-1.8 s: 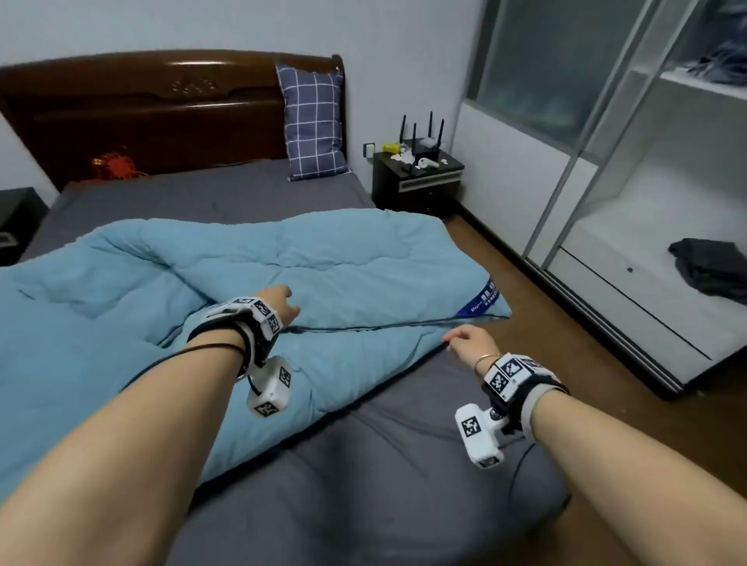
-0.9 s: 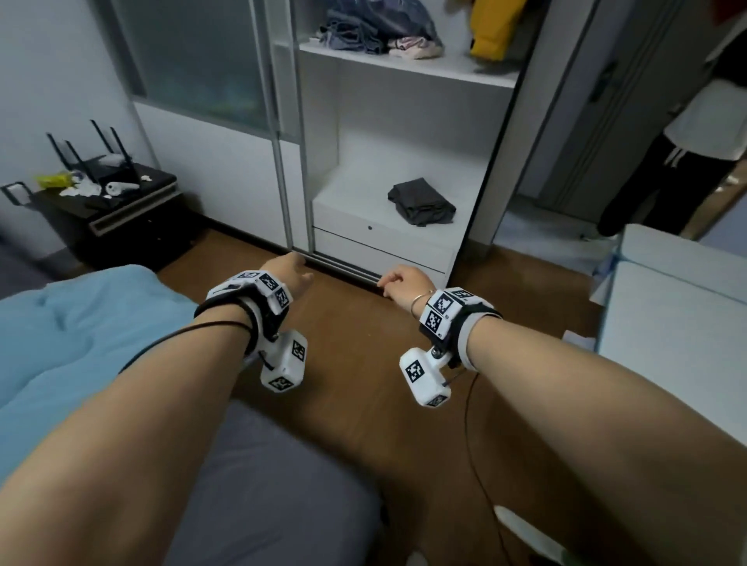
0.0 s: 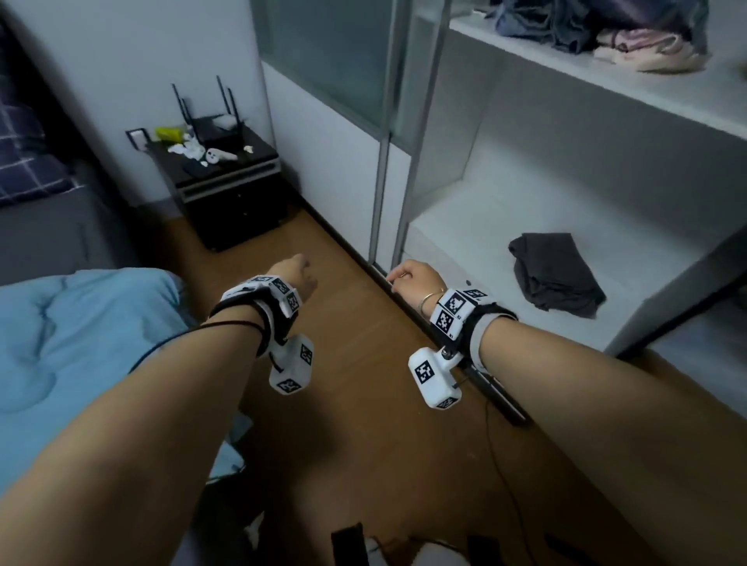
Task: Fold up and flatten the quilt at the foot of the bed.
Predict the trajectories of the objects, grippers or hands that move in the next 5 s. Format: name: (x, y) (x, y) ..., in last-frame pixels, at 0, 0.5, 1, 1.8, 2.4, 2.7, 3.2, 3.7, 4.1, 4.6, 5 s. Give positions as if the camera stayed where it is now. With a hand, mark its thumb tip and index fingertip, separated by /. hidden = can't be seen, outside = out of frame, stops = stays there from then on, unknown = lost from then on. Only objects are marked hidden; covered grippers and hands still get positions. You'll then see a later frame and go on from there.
light blue quilt: (70, 344) (70, 344) (70, 344) outside outside outside outside outside outside outside outside
left hand: (311, 278)/(306, 264) (90, 321)/(64, 324) (58, 497)/(25, 548) (16, 325)/(5, 321) (48, 228)/(39, 249) (58, 277)/(44, 311) (83, 292)/(78, 335) (29, 162)/(32, 160) (58, 135)/(63, 131) (21, 210)/(25, 215) (44, 295)/(38, 314)
right hand: (401, 283)/(383, 282) (202, 228)/(189, 235) (81, 358)/(47, 366) (69, 282)/(37, 291) (103, 201)/(90, 206) (95, 240)/(74, 247) (85, 249)/(73, 258) (47, 124)/(34, 127) (83, 102)/(87, 107) (21, 156)/(8, 163) (13, 244)/outside

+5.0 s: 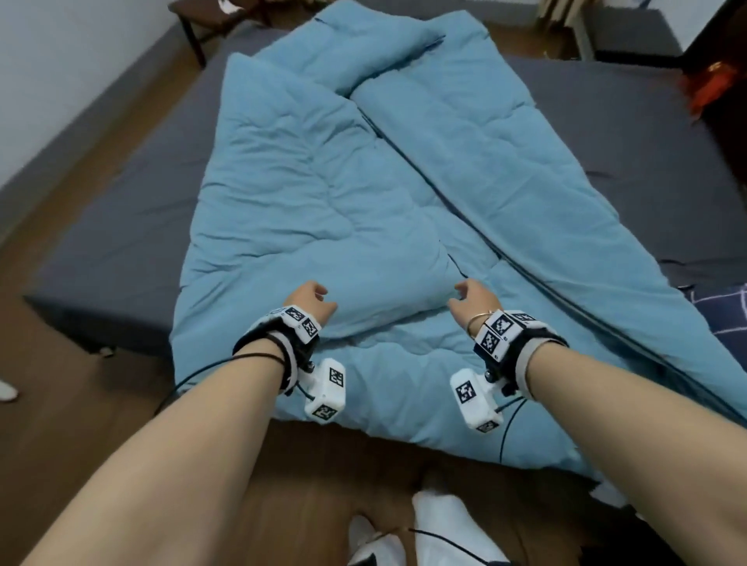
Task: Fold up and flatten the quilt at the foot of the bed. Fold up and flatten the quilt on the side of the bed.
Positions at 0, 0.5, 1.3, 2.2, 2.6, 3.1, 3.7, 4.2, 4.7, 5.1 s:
light blue quilt: (397, 222) (397, 222) (342, 168) (179, 178) (146, 180) (342, 189) stops
left hand: (334, 303)/(325, 294) (369, 301)/(352, 264) (125, 280)/(123, 278) outside outside outside outside (15, 27)/(31, 33) (91, 24)/(108, 31) (173, 7)/(189, 13)
right hand: (452, 302)/(457, 290) (434, 272)/(464, 261) (224, 230)/(237, 210) outside outside outside (10, 95)/(17, 97) (65, 69)/(77, 70) (112, 81)/(124, 85) (180, 75)/(191, 81)

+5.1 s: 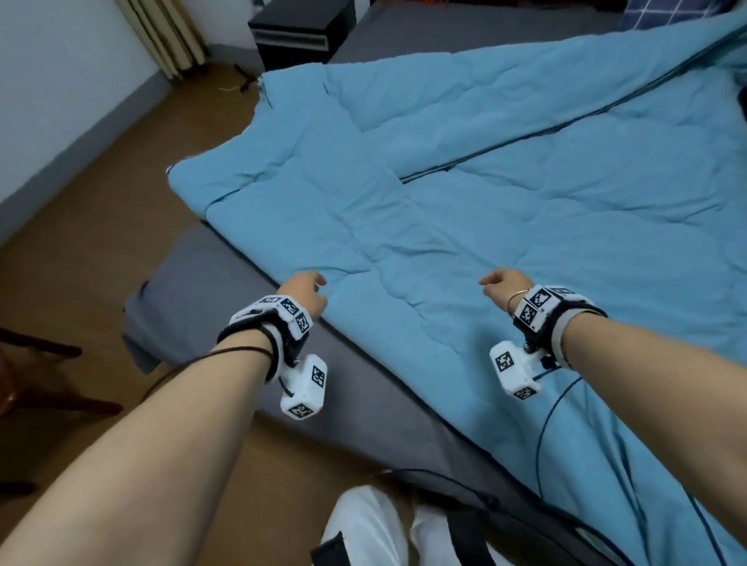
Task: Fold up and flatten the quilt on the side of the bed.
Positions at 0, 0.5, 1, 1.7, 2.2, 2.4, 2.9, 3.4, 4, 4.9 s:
light blue quilt: (502, 210) (502, 210) (502, 210) (471, 202) (442, 202) (440, 254) (498, 250) (498, 250) (498, 250) (52, 234)
left hand: (316, 295)/(320, 280) (353, 225)/(361, 213) (402, 226)/(420, 205) (366, 227)/(369, 215) (250, 262)/(258, 245) (196, 344)/(201, 324) (107, 438)/(117, 425) (49, 357)/(69, 349) (173, 250)/(187, 245) outside
right hand: (489, 286)/(482, 282) (479, 256)/(477, 252) (462, 260)/(483, 252) (428, 251)/(432, 252) (344, 294)/(355, 287) (298, 366)/(312, 360) (229, 456)/(237, 445) (169, 384)/(181, 377) (271, 279)/(306, 276) outside

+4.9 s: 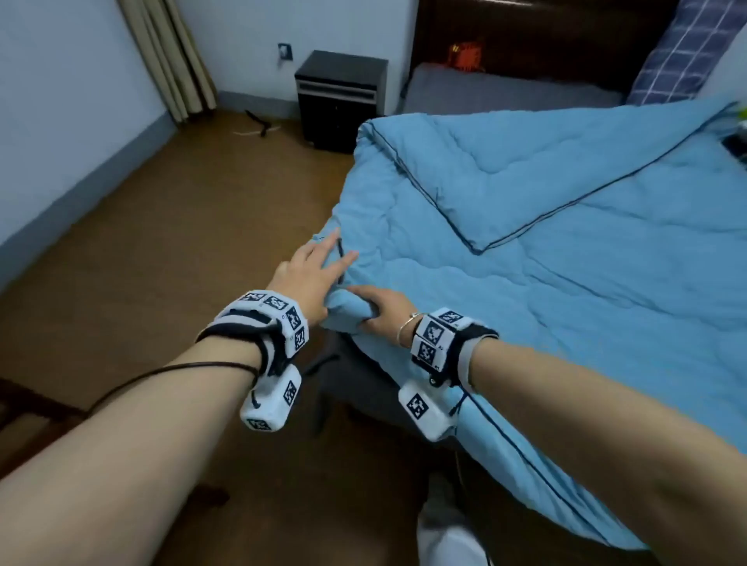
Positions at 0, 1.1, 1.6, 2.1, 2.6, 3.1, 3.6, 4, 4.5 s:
light blue quilt: (566, 257) (534, 241) (534, 241) (534, 241) (534, 241) (534, 241) (519, 207) (524, 85) (459, 13)
left hand: (323, 305)/(351, 250) (284, 155)/(294, 156) (272, 85)/(283, 87) (358, 84)/(369, 86) (430, 108)/(441, 109) (441, 185)/(465, 184) (449, 154)/(451, 161) (429, 39)/(425, 38) outside
right hand: (357, 326)/(344, 289) (360, 170)/(349, 171) (338, 114)/(332, 113) (416, 137)/(413, 135) (464, 152)/(466, 156) (476, 211)/(492, 233) (471, 179)/(481, 192) (465, 34)/(482, 42) outside

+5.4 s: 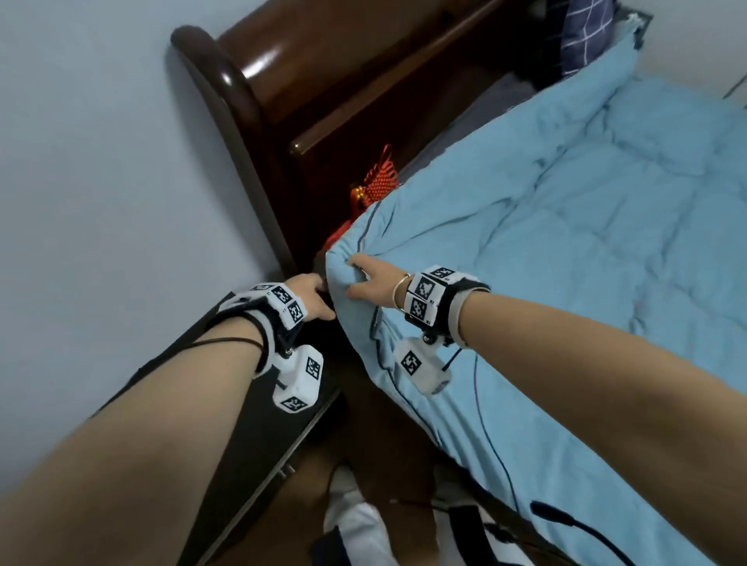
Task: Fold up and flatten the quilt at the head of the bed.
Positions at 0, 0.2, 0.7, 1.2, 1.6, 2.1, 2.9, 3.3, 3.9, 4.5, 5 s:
light blue quilt: (595, 245) (594, 251) (594, 251) (594, 251) (574, 353) (651, 372) outside outside outside outside outside
left hand: (334, 316)/(322, 294) (303, 262)/(307, 255) (498, 279)/(503, 276) (491, 360)/(498, 343) (469, 365)/(471, 364) (552, 400)/(557, 392) (687, 541)/(670, 523) outside outside outside outside
right hand: (345, 290)/(345, 267) (347, 279)/(351, 262) (581, 328)/(570, 323) (565, 411)/(569, 398) (539, 427)/(538, 422) (612, 487)/(622, 477) outside outside outside outside outside

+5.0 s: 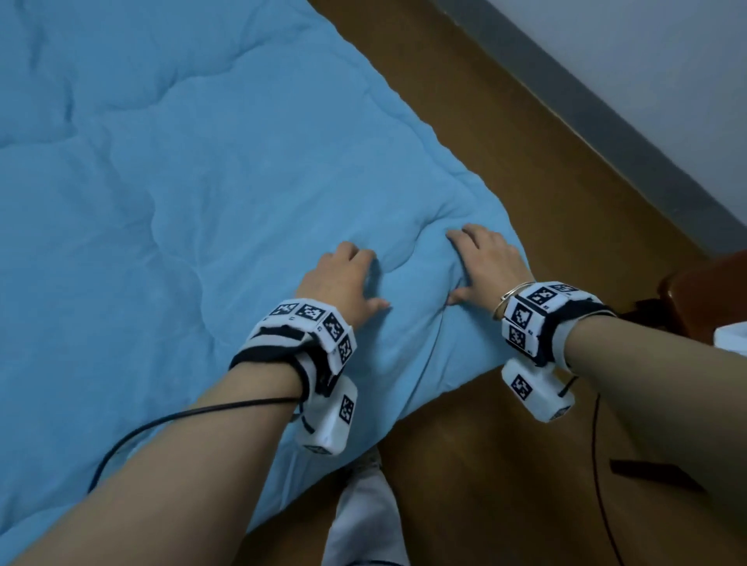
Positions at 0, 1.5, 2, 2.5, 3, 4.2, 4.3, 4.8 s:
light blue quilt: (187, 210) (187, 210) (139, 106) (165, 76) outside outside outside outside
left hand: (390, 304)/(373, 263) (353, 98)/(345, 102) (306, 80)/(282, 76) (299, 68)/(295, 79) outside outside outside outside
right hand: (448, 300)/(450, 240) (404, 86)/(408, 92) (328, 50)/(330, 48) (339, 48)/(347, 36) outside outside outside outside

